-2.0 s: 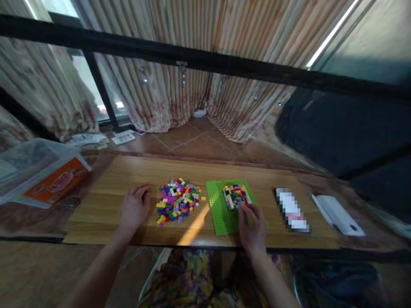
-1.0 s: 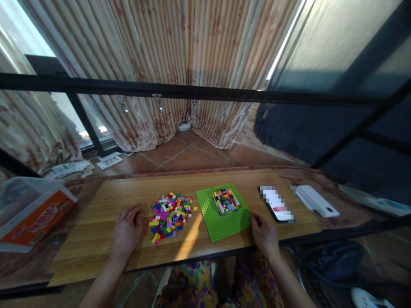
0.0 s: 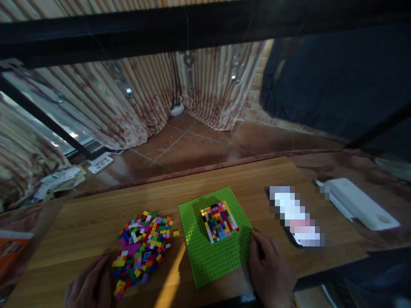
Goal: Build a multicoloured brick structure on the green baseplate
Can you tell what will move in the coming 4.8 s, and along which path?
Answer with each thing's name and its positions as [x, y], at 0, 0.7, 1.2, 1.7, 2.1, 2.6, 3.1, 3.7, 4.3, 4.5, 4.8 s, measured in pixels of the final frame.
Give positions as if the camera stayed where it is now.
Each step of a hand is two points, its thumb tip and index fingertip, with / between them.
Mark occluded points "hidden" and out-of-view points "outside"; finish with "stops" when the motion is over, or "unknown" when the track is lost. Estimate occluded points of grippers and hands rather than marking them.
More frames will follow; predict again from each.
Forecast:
left hand: [107, 277]/[110, 256] [107, 276]/[113, 259] [96, 268]/[106, 257] [146, 212]/[153, 206] [164, 220]/[172, 217] [189, 226]/[196, 223] [191, 228]/[196, 227] stops
right hand: [253, 239]/[251, 233] [255, 238]/[252, 232] [244, 260]/[242, 247] [168, 248]/[164, 252] [172, 248]/[168, 252] [220, 221]/[215, 216] [218, 223]/[214, 219] stops

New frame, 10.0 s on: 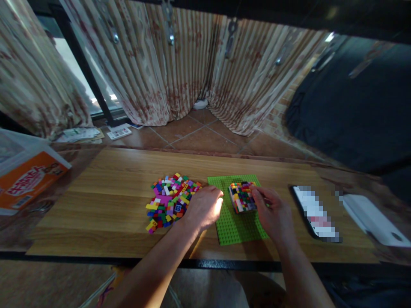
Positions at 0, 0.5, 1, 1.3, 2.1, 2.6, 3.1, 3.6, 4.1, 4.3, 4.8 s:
left hand: [221, 199]/[222, 200] [219, 199]/[221, 200] [218, 197]/[221, 198] [218, 196]/[221, 197] [231, 194]/[235, 197] [248, 195]/[251, 194] stops

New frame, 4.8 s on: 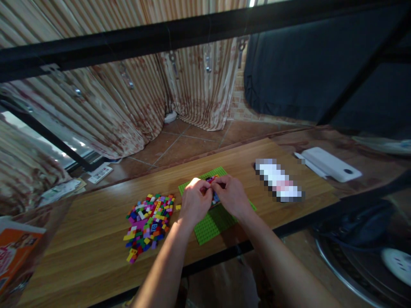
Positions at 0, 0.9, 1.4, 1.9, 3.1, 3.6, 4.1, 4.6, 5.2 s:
left hand: [210, 189]/[213, 190] [201, 188]/[202, 191] [205, 186]/[209, 183] [214, 185]/[215, 184] [211, 188]/[213, 185] [212, 188]/[212, 184] [184, 169]/[188, 166] [195, 171]/[198, 171] [211, 189]/[215, 188]
right hand: [214, 184]/[210, 188] [218, 184]/[215, 184] [217, 183]/[215, 184] [219, 181]/[215, 184] [219, 181]/[214, 185] [219, 181]/[215, 185] [222, 178]/[218, 182] [222, 179]/[219, 184] [221, 180]/[219, 186]

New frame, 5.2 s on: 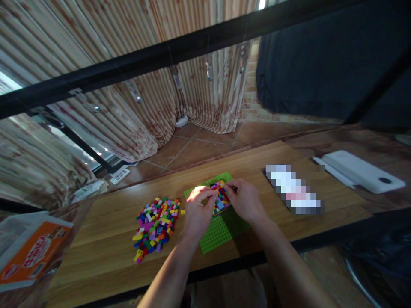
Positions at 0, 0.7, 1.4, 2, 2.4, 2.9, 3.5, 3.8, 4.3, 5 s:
left hand: [215, 196]/[219, 194] [216, 194]/[218, 194] [215, 196]/[219, 195] [215, 197]/[221, 198] [214, 206]/[219, 195] [216, 207]/[221, 198] [214, 208]/[218, 195] [214, 208]/[218, 196] [215, 204]/[217, 195] [209, 201]/[215, 205]
right hand: [227, 186]/[224, 192] [227, 186]/[223, 191] [226, 187]/[223, 190] [226, 187]/[222, 190] [226, 187]/[222, 191] [224, 187]/[222, 191] [219, 195]/[223, 201] [226, 190]/[228, 196] [218, 194]/[217, 198] [210, 197]/[208, 200]

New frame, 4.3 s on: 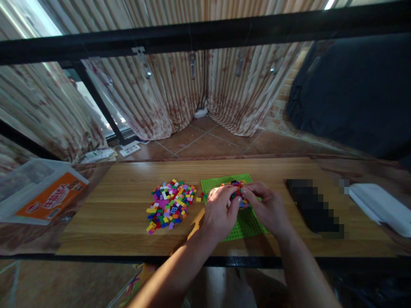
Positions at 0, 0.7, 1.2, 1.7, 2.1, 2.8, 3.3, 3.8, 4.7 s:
left hand: [238, 198]/[240, 190] [232, 194]/[236, 200] [223, 190]/[226, 193] [226, 192]/[228, 194] stops
right hand: [243, 189]/[239, 194] [235, 191]/[231, 193] [251, 190]/[249, 196] [244, 192]/[245, 199] [244, 193]/[245, 199] [246, 193]/[245, 200] [245, 192]/[244, 198] [246, 194]/[241, 195] [245, 193]/[244, 198]

